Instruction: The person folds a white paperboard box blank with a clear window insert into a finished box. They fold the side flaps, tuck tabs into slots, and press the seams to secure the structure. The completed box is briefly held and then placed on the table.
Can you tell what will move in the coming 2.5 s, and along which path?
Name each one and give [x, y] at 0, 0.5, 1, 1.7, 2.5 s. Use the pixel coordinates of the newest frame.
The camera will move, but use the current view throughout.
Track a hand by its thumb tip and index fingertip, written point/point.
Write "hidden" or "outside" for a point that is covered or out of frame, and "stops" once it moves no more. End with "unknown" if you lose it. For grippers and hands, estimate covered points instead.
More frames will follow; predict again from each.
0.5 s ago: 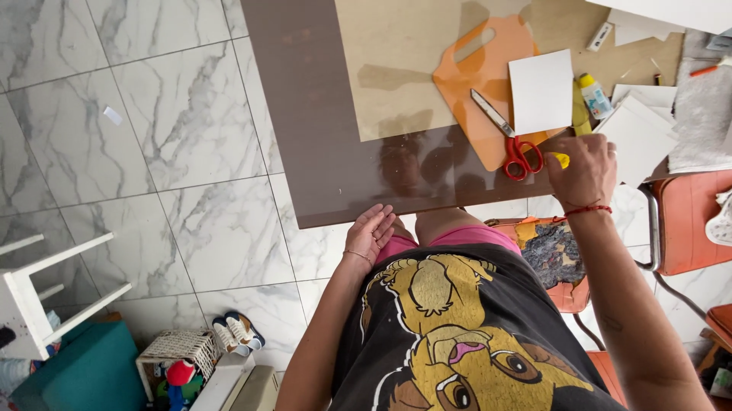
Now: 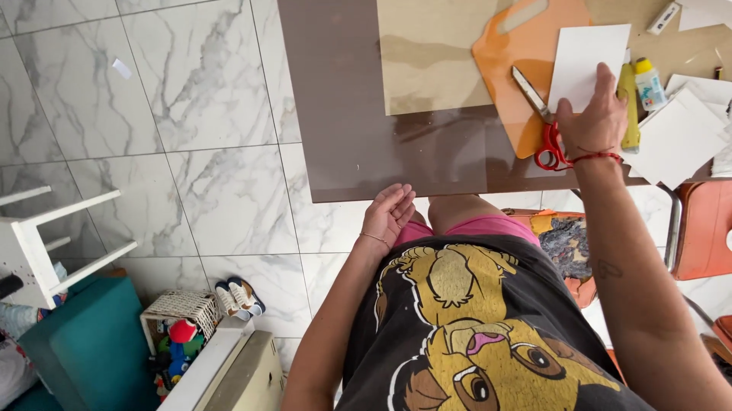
white paperboard card: [588, 66] [590, 70] [443, 159] stops
left hand: [401, 193]/[399, 186] [408, 193]/[406, 179] [406, 195]/[402, 180] [385, 186]/[382, 179] [370, 189]/[365, 182]
right hand: [569, 105]/[600, 68] [560, 105]/[623, 63] [458, 143]/[452, 129] [453, 139]/[448, 129] [552, 150]/[556, 129]

